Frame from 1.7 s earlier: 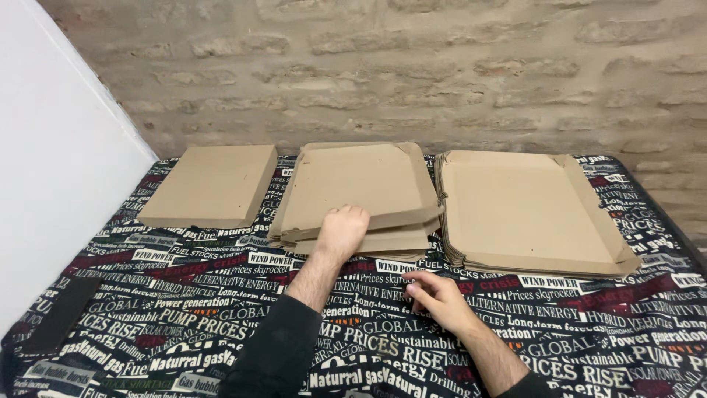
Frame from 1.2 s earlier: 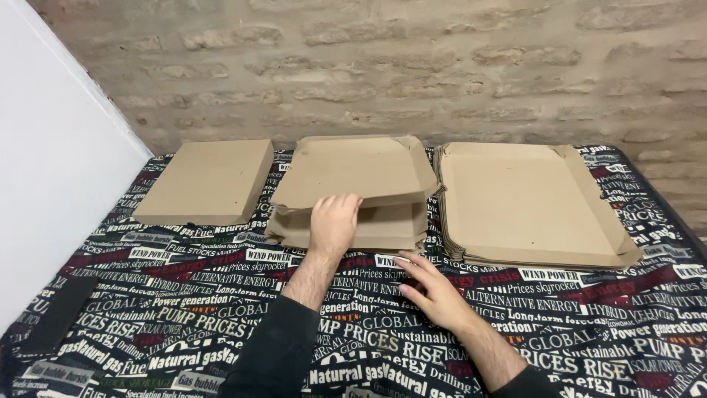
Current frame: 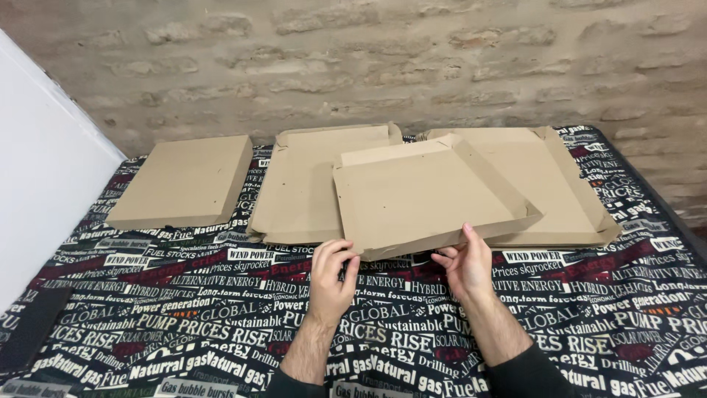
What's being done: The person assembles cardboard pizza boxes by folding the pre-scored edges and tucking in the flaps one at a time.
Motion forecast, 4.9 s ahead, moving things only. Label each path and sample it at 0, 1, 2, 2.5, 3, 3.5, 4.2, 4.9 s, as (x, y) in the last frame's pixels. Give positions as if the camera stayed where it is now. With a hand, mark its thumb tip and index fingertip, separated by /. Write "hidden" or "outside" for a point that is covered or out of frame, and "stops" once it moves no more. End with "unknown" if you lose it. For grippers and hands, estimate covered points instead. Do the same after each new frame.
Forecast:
cardboard pizza box base: (429, 197) (425, 199) (406, 218) (427, 203) (427, 202) (425, 202) (397, 231) (431, 202)
left hand: (357, 256)/(356, 256) (366, 261)/(362, 256) (331, 249)/(309, 225) (384, 276)/(379, 272) (388, 274)/(383, 271) (391, 276)/(387, 263) (305, 263)/(302, 263) (391, 278)/(387, 269)
right hand: (466, 226)/(459, 231) (455, 233)/(448, 235) (478, 219)/(471, 221) (463, 227)/(469, 227) (457, 228)/(464, 228) (447, 232)/(455, 223) (484, 213)/(454, 217) (467, 228)/(469, 222)

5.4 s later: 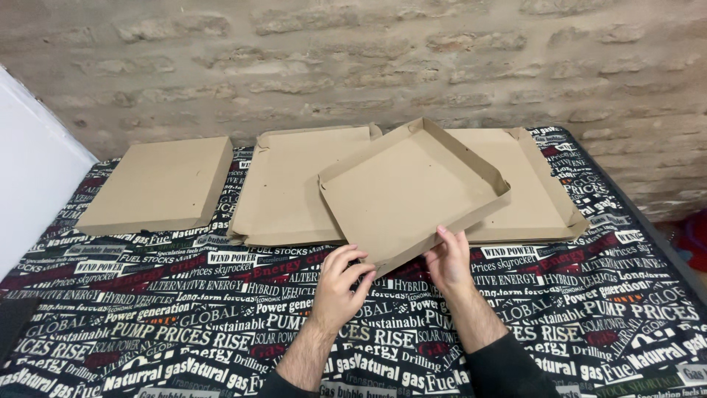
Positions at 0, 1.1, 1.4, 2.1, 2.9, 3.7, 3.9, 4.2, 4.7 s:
cardboard pizza box base: (411, 197) (392, 213) (410, 198) (406, 199) (356, 199) (306, 197) stops
left hand: (373, 273)/(373, 268) (319, 249)/(302, 225) (386, 284)/(372, 260) (379, 276)/(374, 272) (300, 261)/(296, 252) (344, 254)/(341, 233) (409, 250)/(410, 237) (446, 238)/(441, 235) (445, 229)/(438, 230)
right hand: (437, 229)/(445, 216) (460, 216)/(446, 213) (446, 225)/(450, 218) (437, 226)/(443, 219) (429, 232)/(456, 203) (381, 272)/(377, 273) (426, 252)/(420, 251) (508, 245)/(505, 246) (508, 249)/(506, 244)

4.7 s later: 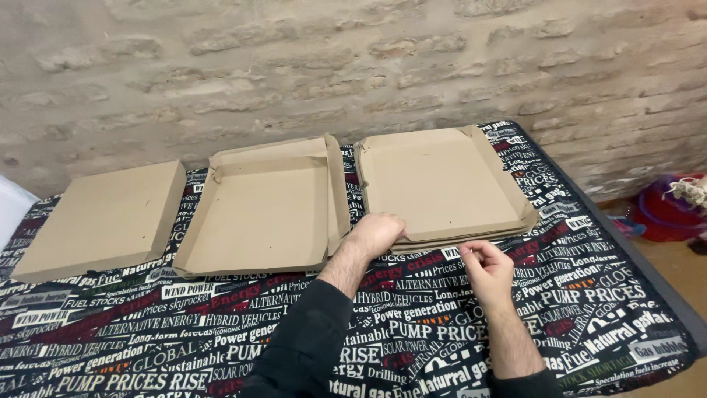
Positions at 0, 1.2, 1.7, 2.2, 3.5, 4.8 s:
cardboard pizza box lid: (440, 182) (440, 182) (445, 185) (445, 179) (457, 209) (459, 209)
left hand: (406, 234)/(400, 235) (410, 238)/(402, 236) (413, 242)/(407, 240) (407, 231)/(406, 233) (415, 267)/(411, 265) (423, 270)/(419, 252)
right hand: (463, 249)/(461, 244) (421, 277)/(419, 246) (420, 275)/(419, 251) (419, 276)/(417, 251) (483, 231)/(481, 237) (483, 232)/(482, 234)

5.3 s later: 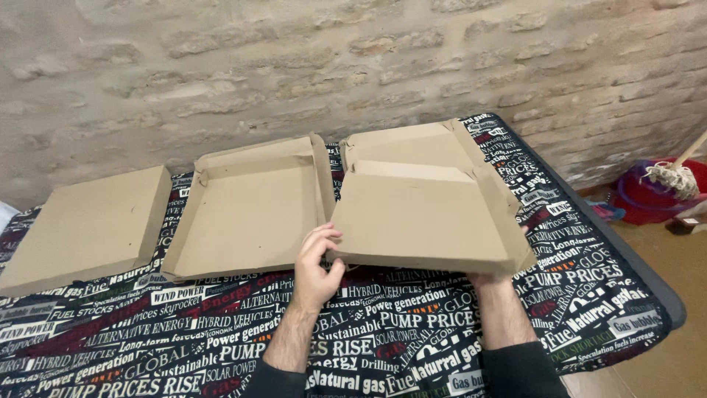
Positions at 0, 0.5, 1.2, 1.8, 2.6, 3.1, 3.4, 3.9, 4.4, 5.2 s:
cardboard pizza box lid: (425, 217) (431, 202) (442, 195) (443, 194) (443, 193) (423, 213) (413, 214) (435, 204) stops
left hand: (339, 259)/(336, 255) (379, 261)/(374, 232) (403, 269)/(402, 266) (403, 261)/(403, 257) (412, 266)/(408, 255) (328, 248)/(333, 244) (323, 231)/(317, 206) (409, 279)/(404, 274) (409, 281)/(408, 278) (421, 270)/(420, 268)
right hand: (523, 222)/(485, 209) (493, 218)/(481, 210) (481, 225)/(478, 224) (482, 225)/(477, 225) (476, 226)/(474, 224) (533, 234)/(487, 213) (492, 217)/(467, 217) (475, 225)/(476, 220) (483, 221)/(481, 222) (484, 225)/(482, 224)

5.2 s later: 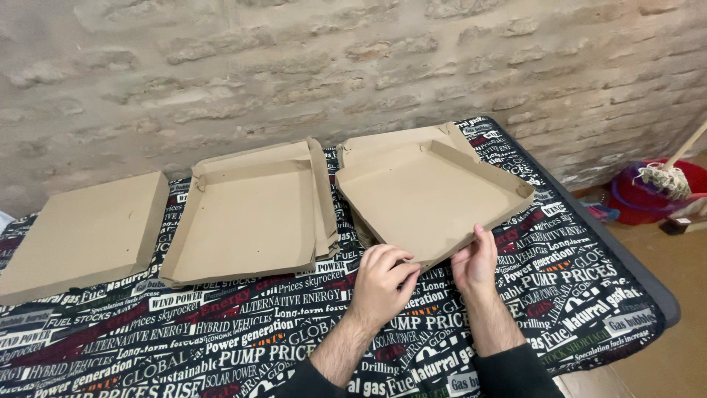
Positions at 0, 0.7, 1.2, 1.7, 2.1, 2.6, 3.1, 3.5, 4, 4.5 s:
cardboard pizza box lid: (431, 203) (435, 213) (417, 197) (439, 197) (441, 197) (444, 191) (440, 203) (425, 198) (424, 148) (314, 120)
left hand: (418, 269)/(417, 267) (355, 261)/(359, 256) (344, 239)/(339, 213) (413, 275)/(410, 270) (411, 261)/(407, 260) (411, 262)/(408, 261) (392, 260)/(387, 251) (366, 274)/(363, 267) (342, 278)/(330, 245) (201, 292)/(167, 276)
right hand: (480, 225)/(477, 224) (519, 221)/(480, 210) (486, 217)/(470, 214) (484, 220)/(478, 221) (483, 220)/(478, 221) (481, 223)/(477, 216) (528, 235)/(478, 207) (532, 241)/(468, 191) (447, 183)/(456, 174) (327, 144)/(330, 121)

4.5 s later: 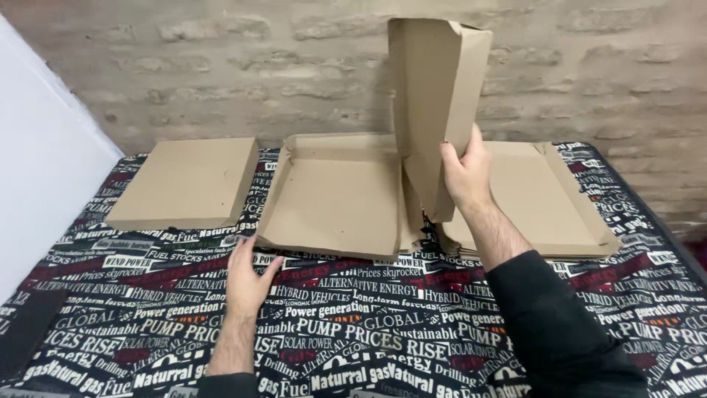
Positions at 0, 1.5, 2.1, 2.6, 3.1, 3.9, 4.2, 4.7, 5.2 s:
cardboard pizza box lid: (436, 116) (336, 199) (339, 203) (340, 202) (341, 202) (338, 199) (334, 187) (189, 181) (168, 180)
left hand: (282, 260)/(254, 238) (290, 260)/(270, 253) (288, 264)/(278, 238) (287, 265)/(277, 237) (290, 268)/(279, 240) (278, 249)/(234, 237) (323, 245)/(297, 250) (160, 218)/(143, 234) (136, 207)/(115, 227)
right hand: (444, 143)/(452, 120) (333, 241)/(324, 224) (368, 259)/(357, 233) (407, 258)/(415, 218) (407, 262)/(417, 231) (411, 247)/(411, 239) (407, 252)/(408, 235) (388, 275)/(379, 271) (382, 298)/(375, 290)

